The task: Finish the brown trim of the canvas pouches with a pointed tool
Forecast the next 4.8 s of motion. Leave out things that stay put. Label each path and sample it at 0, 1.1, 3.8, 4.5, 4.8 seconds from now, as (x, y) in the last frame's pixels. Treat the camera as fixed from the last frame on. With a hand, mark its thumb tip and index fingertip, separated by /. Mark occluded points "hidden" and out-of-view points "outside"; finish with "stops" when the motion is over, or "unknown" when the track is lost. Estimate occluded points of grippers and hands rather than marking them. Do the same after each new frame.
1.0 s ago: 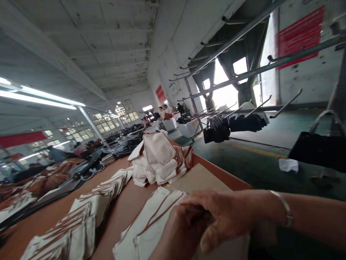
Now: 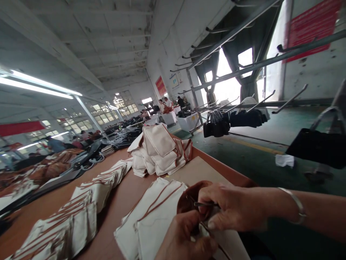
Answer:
pointed tool with red handle: (208, 204) (217, 200) (226, 217) (245, 217) (231, 183)
canvas pouch with brown trim: (214, 231) (218, 235) (226, 235) (222, 231) (223, 233)
left hand: (222, 240)/(219, 239) (211, 232)/(208, 235) unknown
right hand: (217, 231)/(208, 219) (210, 215)/(216, 220) (249, 235)/(231, 226) (220, 192)/(232, 219) (225, 203)/(221, 196)

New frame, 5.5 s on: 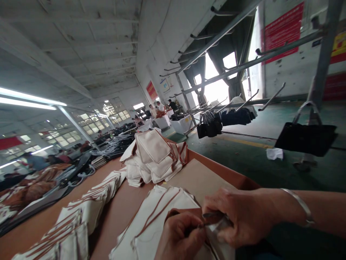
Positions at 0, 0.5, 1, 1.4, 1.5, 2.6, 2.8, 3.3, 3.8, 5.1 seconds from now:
pointed tool with red handle: (215, 215) (213, 206) (218, 205) (218, 207) (216, 208) (220, 213) (222, 210) hidden hidden (216, 208)
canvas pouch with brown trim: (212, 238) (220, 241) (227, 247) (229, 249) (228, 249) (229, 255) (232, 255) (211, 255) (209, 255) (222, 243)
left hand: (202, 234)/(206, 240) (205, 230)/(212, 238) (200, 241)/(203, 240) (198, 236)/(205, 232) (199, 236)/(205, 230) (208, 237)/(209, 247) (217, 244)/(215, 245) (207, 252)/(216, 255) (225, 246)/(220, 252) (214, 241)/(209, 252)
right hand: (230, 237)/(218, 224) (215, 237)/(214, 227) (221, 242)/(214, 238) (218, 238)/(211, 235) (218, 238)/(211, 233) (228, 241)/(217, 234) (227, 238)/(218, 232) (240, 252)/(234, 256) (237, 258)/(232, 254) (218, 229)/(229, 234)

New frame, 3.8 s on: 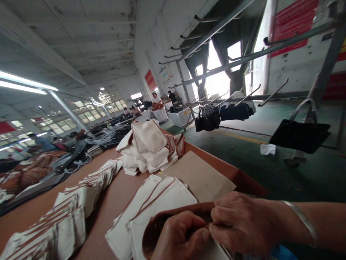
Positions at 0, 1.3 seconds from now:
canvas pouch with brown trim: (197, 238) (211, 229)
left hand: (213, 231)/(208, 236) (203, 227)/(198, 236)
right hand: (223, 242)/(219, 238) (208, 217)/(218, 221)

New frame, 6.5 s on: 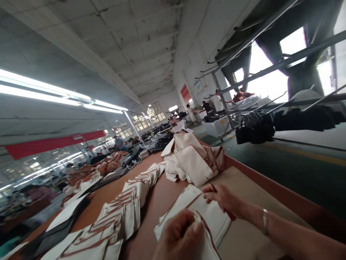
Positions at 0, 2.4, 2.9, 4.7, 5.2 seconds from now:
pointed tool with red handle: (223, 204) (244, 213) (238, 215) (271, 247) (238, 200)
canvas pouch with brown trim: (208, 227) (254, 257) outside outside (269, 259)
left hand: (195, 222)/(197, 229) (241, 241)/(236, 247) (236, 237)/(236, 244) outside (246, 237)/(244, 248)
right hand: (206, 196)/(204, 195) (248, 232)/(247, 233) (249, 237)/(246, 234) outside (238, 227)/(227, 216)

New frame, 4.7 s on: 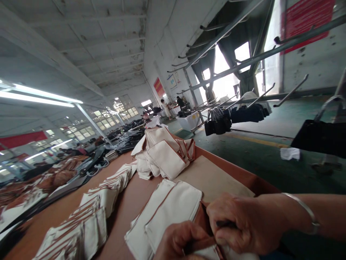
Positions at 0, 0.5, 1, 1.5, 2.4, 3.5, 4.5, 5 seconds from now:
pointed tool with red handle: (226, 224) (201, 190) (205, 174) (205, 209) (211, 195) (229, 216) (218, 217) (210, 180)
canvas pouch with brown trim: (216, 246) (224, 239) (200, 232) (209, 239) (209, 230) (207, 230) (211, 223) (200, 211)
left hand: outside/(204, 253) (207, 222)/(206, 233) outside/(172, 244) (223, 258)/(216, 240) (211, 223)/(210, 231) (202, 214)/(211, 236) unknown
right hand: (226, 242)/(229, 243) (200, 217)/(192, 207) (206, 199)/(205, 193) (212, 238)/(201, 218) (209, 211)/(211, 213) (222, 225)/(226, 236) (219, 231)/(230, 231) (211, 207)/(206, 193)

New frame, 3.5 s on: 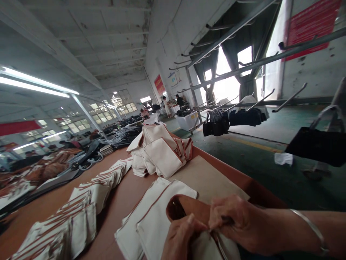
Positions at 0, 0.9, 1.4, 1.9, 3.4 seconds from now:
pointed tool with red handle: (227, 220) (215, 220) (209, 181) hidden (210, 197)
canvas pouch with brown trim: (205, 235) (212, 228) (198, 214) hidden (170, 158)
canvas pouch with brown trim: (159, 220) (159, 220) (159, 220) (159, 220) (189, 224)
right hand: (219, 229)/(223, 240) (216, 235)/(228, 236) (209, 210)/(203, 194) unknown

